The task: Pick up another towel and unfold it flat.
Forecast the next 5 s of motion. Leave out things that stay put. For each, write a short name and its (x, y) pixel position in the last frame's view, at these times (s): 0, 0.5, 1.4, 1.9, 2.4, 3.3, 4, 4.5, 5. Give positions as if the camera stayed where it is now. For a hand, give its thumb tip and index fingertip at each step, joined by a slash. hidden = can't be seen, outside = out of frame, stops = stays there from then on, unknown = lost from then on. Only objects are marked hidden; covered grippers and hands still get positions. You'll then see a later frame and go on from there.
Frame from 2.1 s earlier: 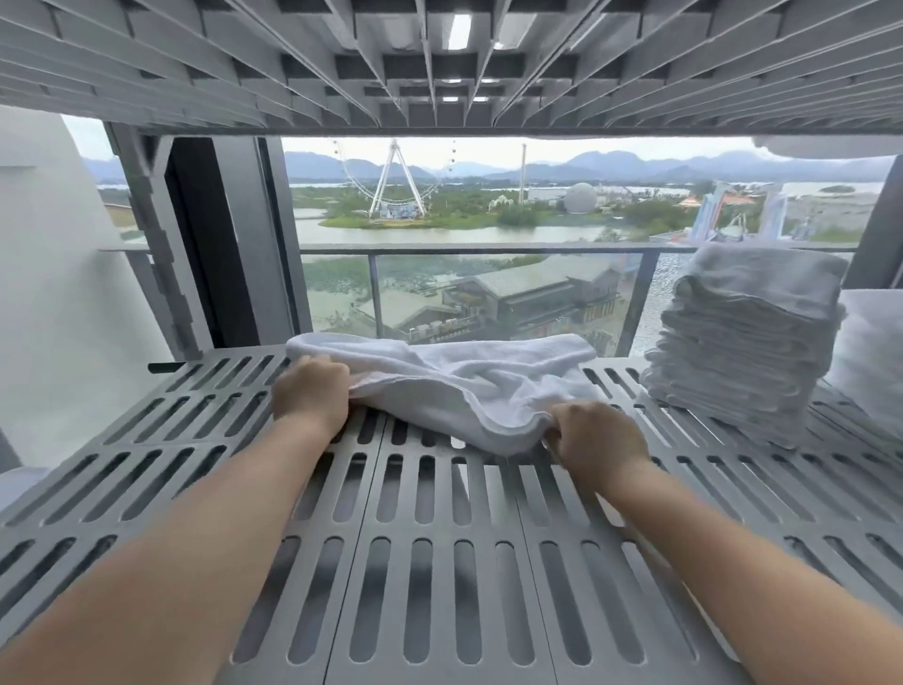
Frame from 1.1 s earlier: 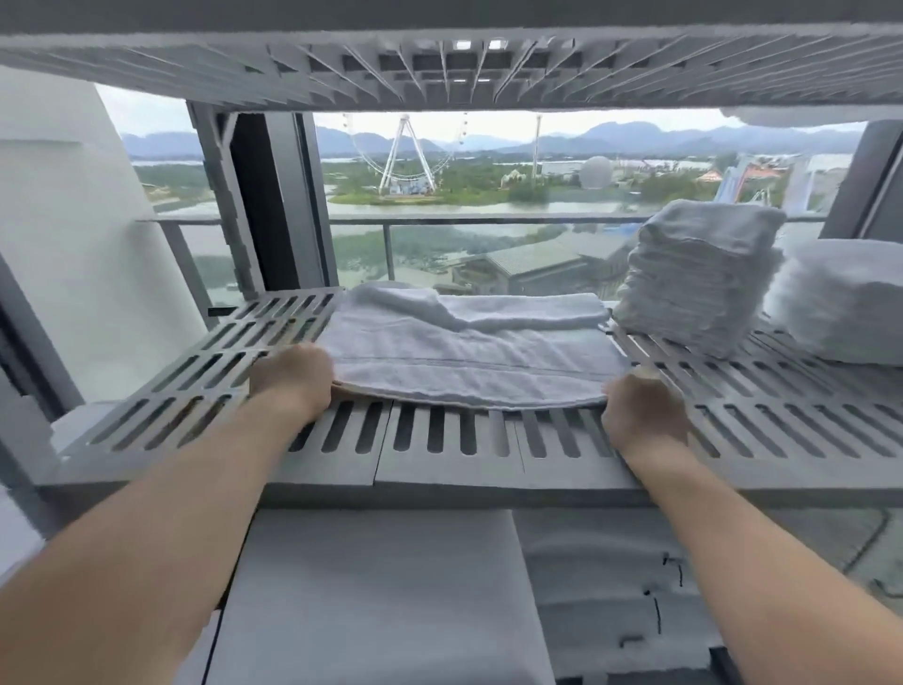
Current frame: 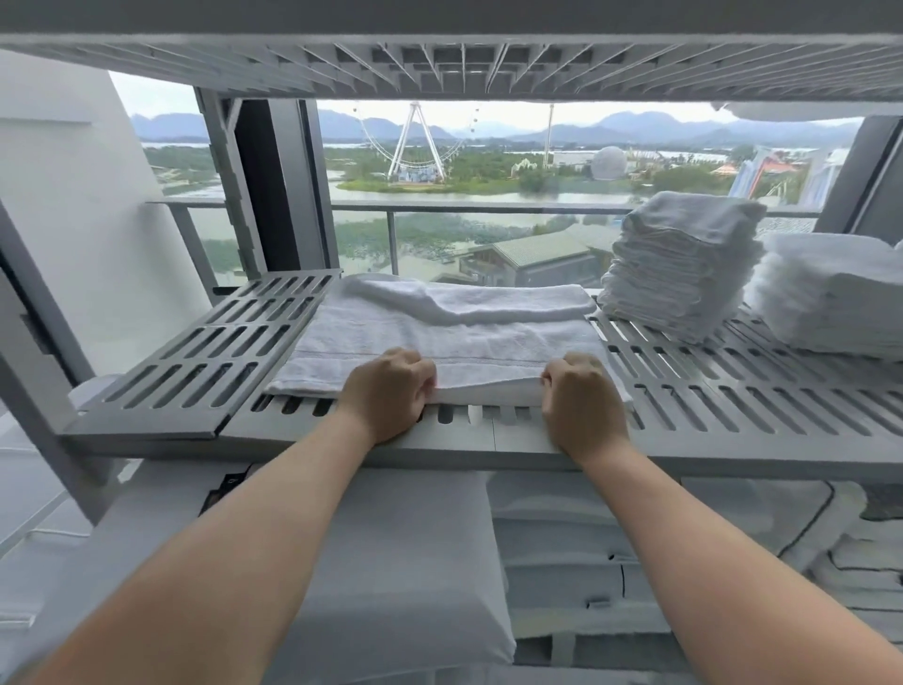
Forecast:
white towel: (454, 339) (458, 359) (444, 368) (455, 344) (464, 352) (455, 367) (439, 358) (445, 358) (463, 370)
left hand: (420, 381)/(425, 382) (426, 393)/(403, 412) (367, 320)/(362, 317) (321, 271)/(331, 297) (316, 305)/(324, 313) (424, 303)/(433, 304) (521, 319)/(511, 326) (528, 329)/(520, 332) (502, 307)/(499, 311)
right hand: (556, 380)/(552, 385) (526, 393)/(556, 413) (390, 299)/(406, 303) (349, 327)/(341, 313) (350, 329)/(335, 327) (492, 331)/(484, 316) (585, 327)/(567, 328) (588, 327)/(579, 332) (582, 317)/(570, 329)

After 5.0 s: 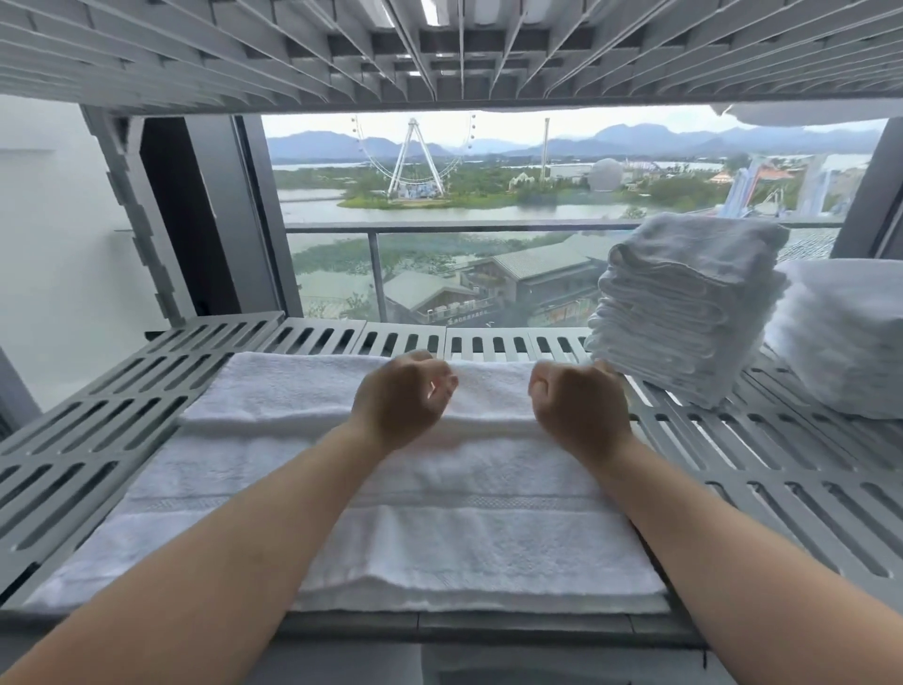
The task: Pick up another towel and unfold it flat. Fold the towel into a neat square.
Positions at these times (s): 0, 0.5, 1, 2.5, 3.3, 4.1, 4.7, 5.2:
white towel: (402, 459) (404, 454) (375, 465) (407, 399) (411, 406) (398, 401) (424, 404) (363, 398)
left hand: (454, 373)/(453, 376) (389, 426)/(368, 388) (379, 495)/(390, 446) (294, 342)/(322, 352) (303, 361)/(333, 366) (483, 389)/(468, 353) (424, 379)/(407, 364) (325, 365)/(318, 362)
right hand: (559, 384)/(544, 399) (460, 414)/(459, 382) (470, 468)/(464, 455) (507, 339)/(509, 346) (513, 365)/(511, 358) (537, 366)/(545, 371) (523, 349)/(527, 371) (362, 270)/(371, 297)

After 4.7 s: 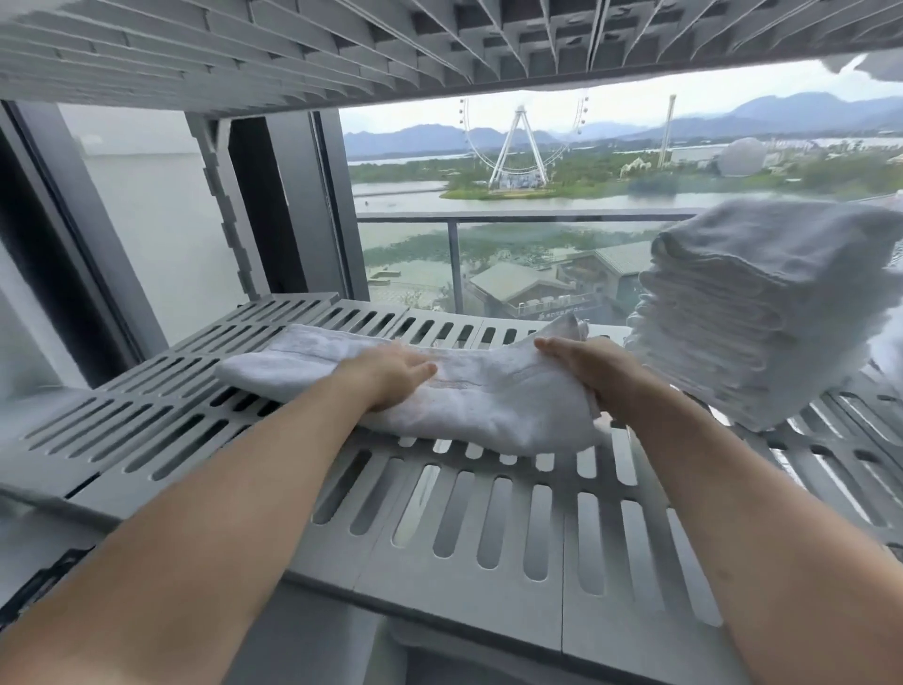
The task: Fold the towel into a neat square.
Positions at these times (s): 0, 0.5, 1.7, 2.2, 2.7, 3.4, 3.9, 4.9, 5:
white towel: (430, 388) (384, 378) (350, 354) (335, 361) (342, 402) (353, 414) (357, 409) outside outside
left hand: (433, 364)/(425, 349) (341, 342)/(346, 340) (268, 297)/(282, 316) (306, 342)/(320, 341) (276, 416)/(255, 423) (315, 390)/(325, 350) (325, 410)/(340, 351) outside outside
right hand: (532, 342)/(540, 366) (374, 254)/(383, 280) (268, 350)/(249, 356) (239, 389)/(238, 384) (363, 408)/(417, 413) (363, 378)/(395, 372) (335, 401)/(402, 359) outside outside

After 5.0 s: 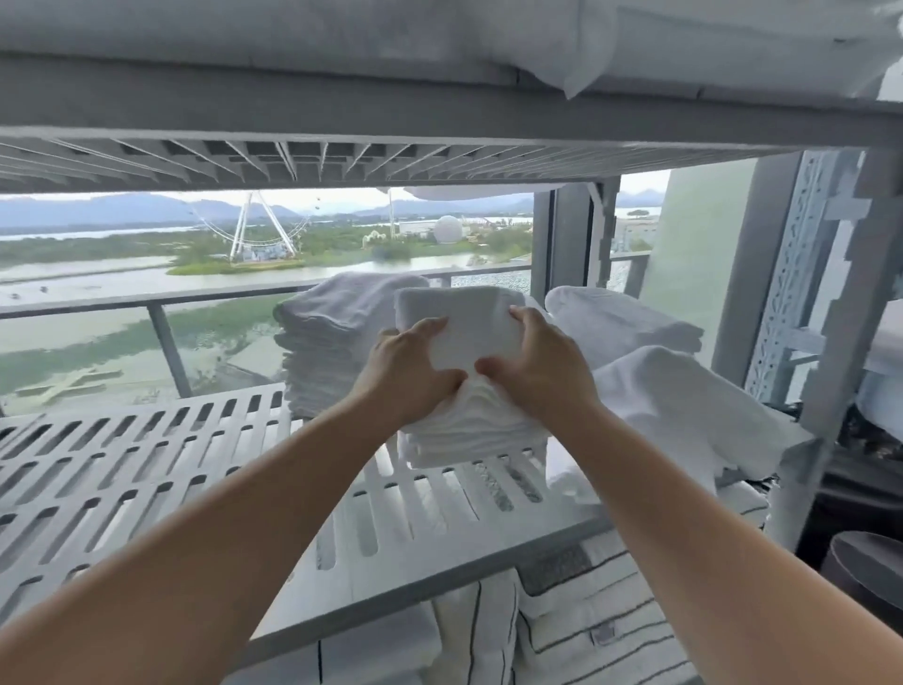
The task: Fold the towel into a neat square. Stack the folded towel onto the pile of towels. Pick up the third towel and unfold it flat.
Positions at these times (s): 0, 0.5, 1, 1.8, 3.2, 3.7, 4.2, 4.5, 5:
white towel: (468, 367) (511, 274) (493, 295) (495, 292) (495, 292) (495, 292) hidden hidden hidden
white towel: (670, 417) (670, 417) (670, 417) (670, 417) (607, 424) (66, 579) outside outside outside
left hand: (462, 373)/(440, 312) (510, 285)/(490, 250) (492, 303)/(473, 305) (563, 332)/(537, 358) (534, 404)/(540, 406) (60, 495)/(45, 513) outside outside outside
right hand: (478, 360)/(514, 309) (527, 278)/(550, 243) (524, 298)/(530, 283) (572, 311)/(564, 293) (598, 334)/(587, 301) (217, 367)/(199, 334) (31, 430)/(27, 410) (61, 452)/(69, 445) (74, 459)/(87, 459)

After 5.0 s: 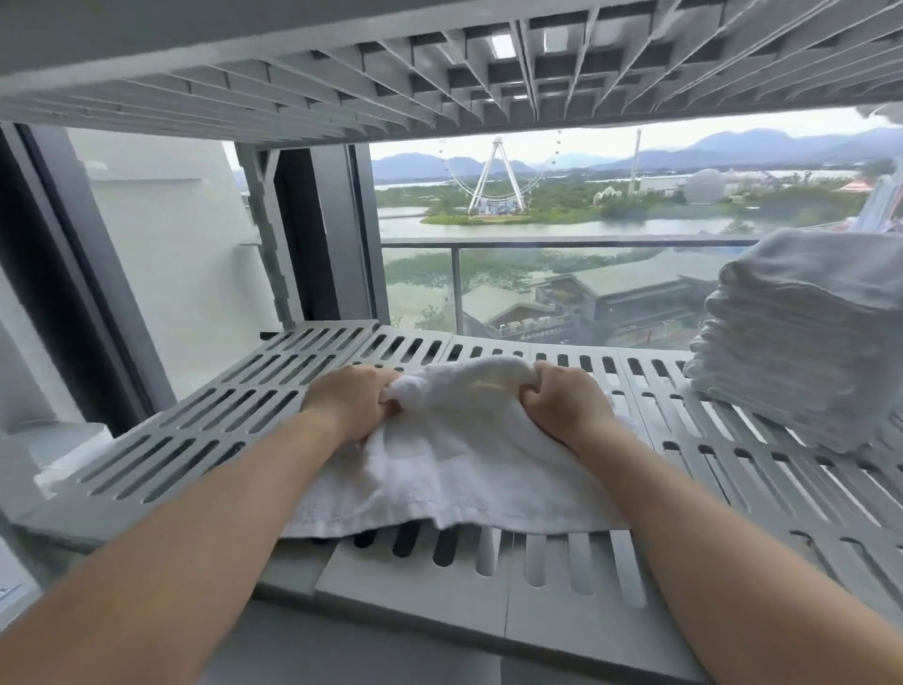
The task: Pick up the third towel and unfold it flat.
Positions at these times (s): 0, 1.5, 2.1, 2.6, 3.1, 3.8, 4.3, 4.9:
white towel: (459, 455) (454, 473) (464, 470) (475, 447) (472, 428) (464, 431) (460, 420) (465, 423)
left hand: (387, 397)/(395, 399) (408, 406)/(412, 398) (353, 363)/(366, 367) (420, 351)/(435, 326) (424, 331)/(417, 327) (443, 379)/(431, 370) (426, 418)/(408, 391) (401, 436)/(400, 399)
right hand: (533, 386)/(535, 387) (456, 375)/(482, 380) (562, 381)/(555, 374) (528, 368)/(535, 333) (531, 361)/(550, 344) (476, 362)/(484, 374) (471, 411)/(505, 390) (494, 448)/(526, 417)

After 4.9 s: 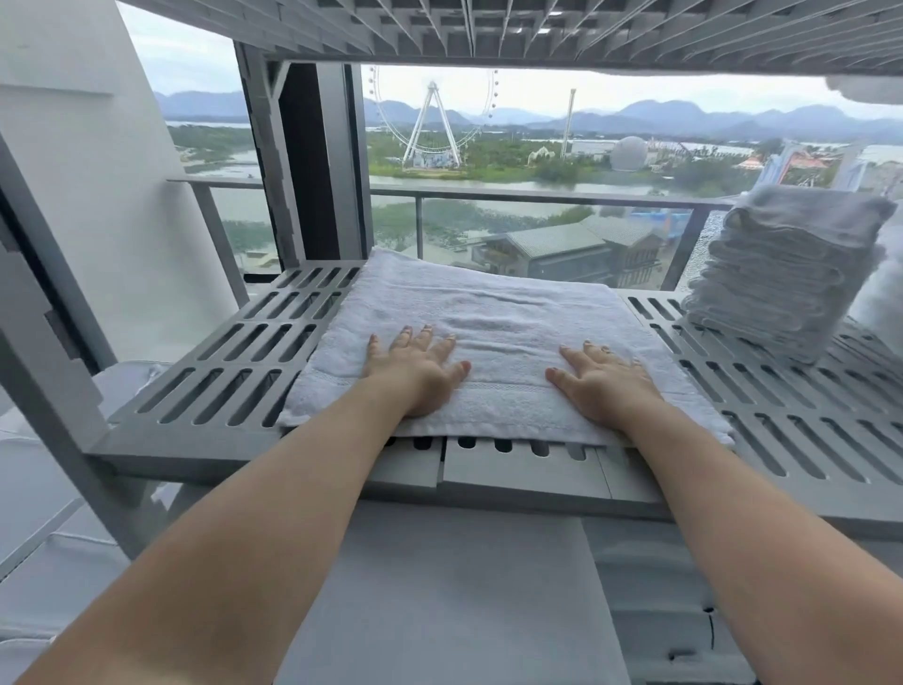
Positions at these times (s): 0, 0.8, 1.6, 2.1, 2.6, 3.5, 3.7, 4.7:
white towel: (501, 353) (511, 380) (506, 394) (484, 386) (479, 381) (495, 397) (506, 419) (500, 419)
left hand: (465, 360)/(450, 329) (459, 400)/(435, 362) (489, 301)/(458, 313) (491, 309)/(470, 291) (455, 283)/(441, 265) (471, 281)/(432, 290) (467, 307)/(424, 318) (451, 351)/(427, 366)
right hand: (549, 367)/(564, 343) (580, 421)/(597, 382) (577, 332)/(589, 337) (554, 280)/(539, 273) (538, 284)/(532, 289) (574, 287)/(579, 293) (583, 310)/(587, 319) (581, 370)/(572, 367)

